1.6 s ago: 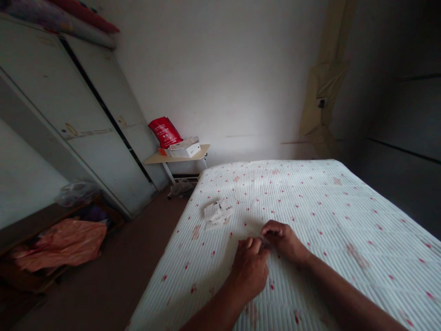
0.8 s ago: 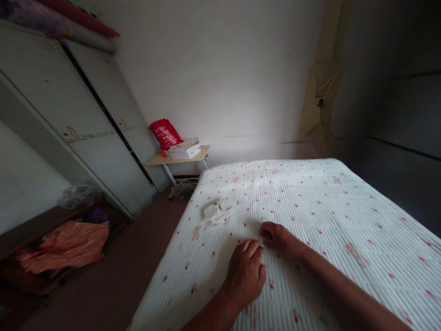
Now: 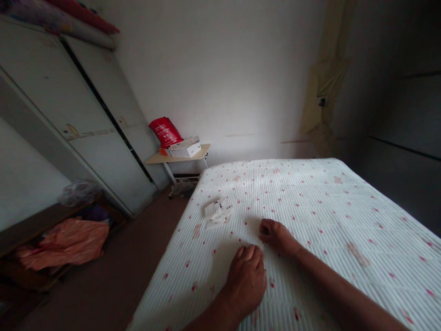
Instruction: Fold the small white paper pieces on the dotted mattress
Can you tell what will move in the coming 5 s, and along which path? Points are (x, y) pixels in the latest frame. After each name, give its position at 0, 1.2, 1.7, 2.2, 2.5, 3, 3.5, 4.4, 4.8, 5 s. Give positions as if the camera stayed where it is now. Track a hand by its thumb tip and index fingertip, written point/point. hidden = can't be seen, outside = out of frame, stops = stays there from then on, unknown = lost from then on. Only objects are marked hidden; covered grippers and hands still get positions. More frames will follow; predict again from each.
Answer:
small white paper piece: (261, 243) (264, 235) (267, 232) (267, 233) (268, 232) (267, 234) (267, 231) (265, 235) stops
left hand: (267, 271)/(265, 260) (269, 256)/(268, 251) (270, 256)/(272, 244) (270, 256)/(272, 246) (268, 256)/(270, 244) (259, 249)/(265, 248) (260, 251)/(266, 250) (260, 251)/(266, 251) (261, 251)/(267, 250) (256, 242)/(260, 235)
right hand: (265, 236)/(265, 236) (268, 230)/(267, 230) (272, 226)/(272, 224) (275, 230)/(271, 224) (277, 224)/(273, 222) (278, 232)/(273, 231) (271, 235)/(267, 223) (269, 234)/(269, 230) (269, 235)/(267, 230) (268, 229)/(267, 223)

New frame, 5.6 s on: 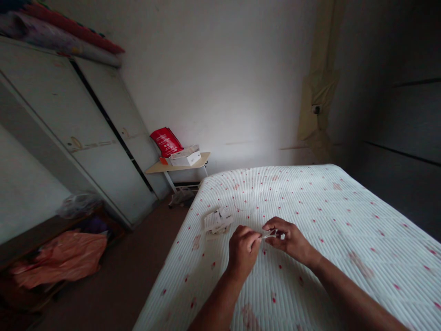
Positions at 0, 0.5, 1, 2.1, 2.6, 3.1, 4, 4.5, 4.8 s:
small white paper piece: (268, 234) (265, 238) (261, 243) stops
left hand: (256, 238)/(262, 239) (257, 241)/(264, 239) (256, 243)/(259, 242) (256, 259)/(265, 254) (254, 259)/(266, 254) (255, 253)/(261, 249) (258, 249)/(258, 251) stops
right hand: (268, 239)/(265, 233) (269, 239)/(264, 242) (266, 238)/(264, 244) (270, 244)/(268, 246) (273, 244)/(271, 245) (268, 249)/(261, 248) (267, 246)/(265, 250) stops

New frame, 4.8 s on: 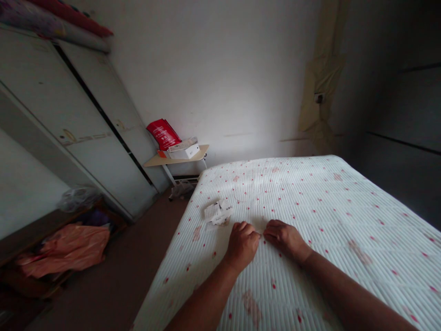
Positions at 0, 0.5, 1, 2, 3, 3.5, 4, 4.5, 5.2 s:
left hand: (259, 238)/(257, 243) (258, 237)/(257, 242) (256, 235)/(256, 238) (254, 234)/(255, 235) (254, 234)/(255, 234) (254, 234)/(256, 233) (253, 233)/(256, 234) (256, 235)/(256, 238) (259, 244)/(260, 245)
right hand: (267, 233)/(267, 241) (267, 238)/(264, 240) (266, 234)/(265, 239) (268, 234)/(266, 236) (270, 234)/(266, 234) (268, 235)/(267, 234) (272, 234)/(259, 230) (273, 234)/(266, 238) (271, 243)/(263, 245)

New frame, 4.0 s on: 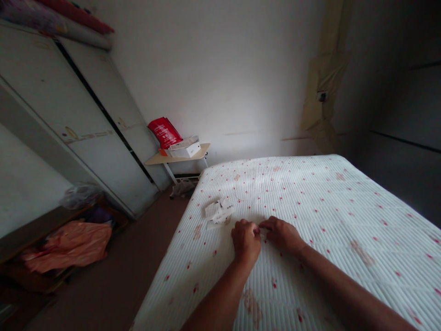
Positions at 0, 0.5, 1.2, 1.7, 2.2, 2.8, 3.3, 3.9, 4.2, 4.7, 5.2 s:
small white paper piece: (263, 232) (266, 237) (264, 242) (260, 244) stops
left hand: (254, 232)/(257, 233) (257, 234)/(257, 237) (260, 243)/(261, 244) (255, 249)/(261, 246) (255, 248)/(259, 247) (255, 247)/(258, 248) (254, 244)/(257, 247) (252, 242)/(256, 243) stops
right hand: (273, 234)/(260, 229) (274, 233)/(267, 238) (272, 242)/(264, 244) (265, 243)/(262, 248) (264, 245)/(262, 249) (264, 244)/(262, 250) (265, 240)/(263, 247) (266, 238)/(262, 242) stops

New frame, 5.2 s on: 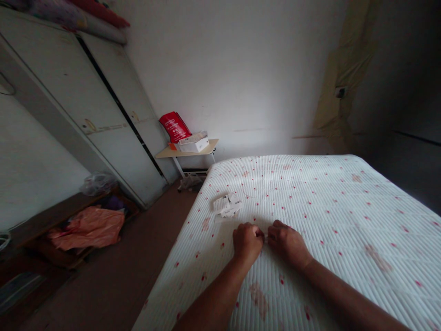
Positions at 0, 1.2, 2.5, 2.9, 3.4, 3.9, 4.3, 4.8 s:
left hand: (259, 235)/(261, 236) (260, 236)/(261, 236) (258, 236)/(261, 236) (257, 238)/(262, 237) (259, 236)/(262, 238) (258, 238)/(265, 239) (256, 239)/(265, 237) (265, 239)/(273, 234)
right hand: (272, 236)/(272, 240) (275, 236)/(272, 236) (274, 237)/(273, 235) (276, 236)/(274, 236) (278, 234)/(273, 233) (275, 238)/(267, 233) (275, 234)/(270, 233) (277, 234)/(273, 229)

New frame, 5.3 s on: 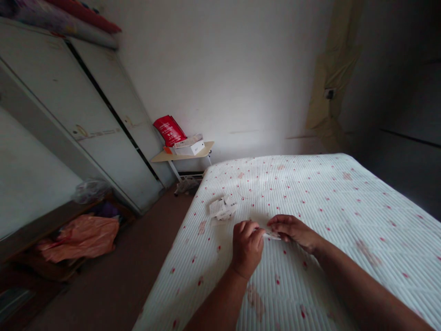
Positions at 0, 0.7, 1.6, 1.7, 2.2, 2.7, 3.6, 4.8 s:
small white paper piece: (271, 234) (268, 232) (266, 238) (265, 238) (262, 235) stops
left hand: (260, 235)/(266, 234) (258, 233)/(264, 232) (264, 239)/(262, 244) (263, 239)/(263, 243) (256, 236)/(260, 230) (253, 239)/(260, 238) (256, 237)/(259, 242) (255, 234)/(256, 237)
right hand: (273, 229)/(270, 228) (279, 237)/(269, 230) (267, 230)/(264, 221) (267, 230)/(266, 227) (269, 233)/(269, 236) (271, 236)/(266, 238) (267, 236)/(265, 241) (268, 230)/(266, 234)

